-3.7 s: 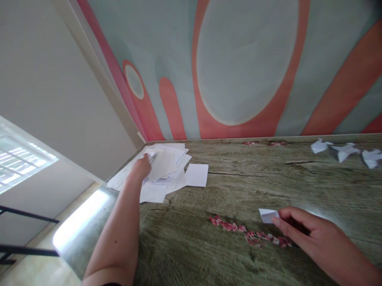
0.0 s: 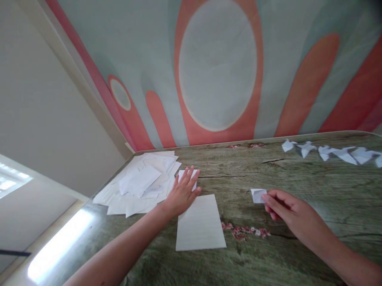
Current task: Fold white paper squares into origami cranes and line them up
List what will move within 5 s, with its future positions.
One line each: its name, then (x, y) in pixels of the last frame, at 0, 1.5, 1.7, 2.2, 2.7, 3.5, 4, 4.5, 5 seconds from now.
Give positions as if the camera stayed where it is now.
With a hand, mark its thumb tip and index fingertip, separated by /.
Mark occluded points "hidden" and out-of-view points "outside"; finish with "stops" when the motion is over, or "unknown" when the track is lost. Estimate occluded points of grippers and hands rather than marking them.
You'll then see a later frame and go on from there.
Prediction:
small folded white paper: (258, 195) (251, 201) (252, 196) (251, 200) (255, 200) (255, 202) (259, 207) (259, 209) (262, 209)
small stack of white paper squares: (188, 180) (187, 171) stops
left hand: (199, 192)/(199, 175) (250, 194)/(249, 201) (250, 197)/(242, 194) (250, 200)/(245, 200) (252, 200)/(247, 201) (252, 202)/(247, 192) (253, 207)/(248, 207) (257, 210)/(253, 203) (249, 207)/(254, 203)
right hand: (264, 198)/(268, 212) (259, 204)/(263, 215) (262, 202)/(266, 212) (259, 205)/(262, 215) (262, 200)/(261, 207) (263, 208)/(262, 209) (261, 209)/(260, 202) (263, 212)/(262, 212) (260, 212)/(259, 208)

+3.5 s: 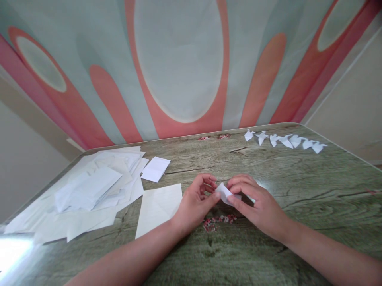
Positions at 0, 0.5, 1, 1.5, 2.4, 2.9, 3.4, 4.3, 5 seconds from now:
small folded white paper: (224, 193) (228, 198) (228, 200) (231, 198) (230, 199) (225, 199) (224, 198) (224, 203) (220, 203)
left hand: (222, 194)/(217, 184) (223, 199)/(219, 199) (227, 201)/(223, 194) (220, 198)/(224, 194) (217, 201)/(222, 200) (214, 194)/(219, 196) (212, 193)/(218, 195) (222, 199)/(222, 201) (220, 210)/(223, 198)
right hand: (232, 198)/(231, 199) (230, 199)/(229, 192) (231, 201)/(231, 201) (229, 202)/(228, 198) (229, 203)/(227, 200) (230, 199)/(225, 199) (229, 198)/(225, 197) (229, 198)/(225, 191) (232, 190)/(229, 188)

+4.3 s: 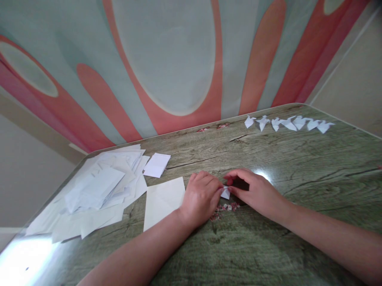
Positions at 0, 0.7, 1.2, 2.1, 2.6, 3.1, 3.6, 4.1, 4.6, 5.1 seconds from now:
small folded white paper: (225, 192) (221, 193) (215, 182) (233, 192) (225, 187) (231, 189) (234, 194) (235, 196) stops
left hand: (223, 189)/(223, 191) (222, 199)/(225, 188) (218, 187)/(220, 175) (227, 191)/(229, 183) (219, 190)/(223, 180) (221, 187)/(223, 187) (226, 187)/(226, 191) stops
right hand: (230, 187)/(226, 181) (233, 179)/(230, 177) (223, 194)/(226, 193) (230, 181)/(229, 176) (228, 196)/(223, 181) (229, 186)/(227, 187) stops

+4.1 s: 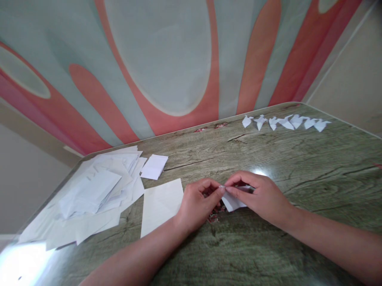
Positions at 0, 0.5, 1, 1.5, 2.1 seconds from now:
left hand: (225, 188)/(224, 194) (225, 187)/(223, 194) (223, 187)/(225, 196) (223, 188)/(223, 196) (220, 182)/(219, 188)
right hand: (227, 188)/(226, 190) (228, 189)/(228, 193) (229, 190)/(226, 191) (231, 190)/(223, 191) (229, 187)/(223, 182)

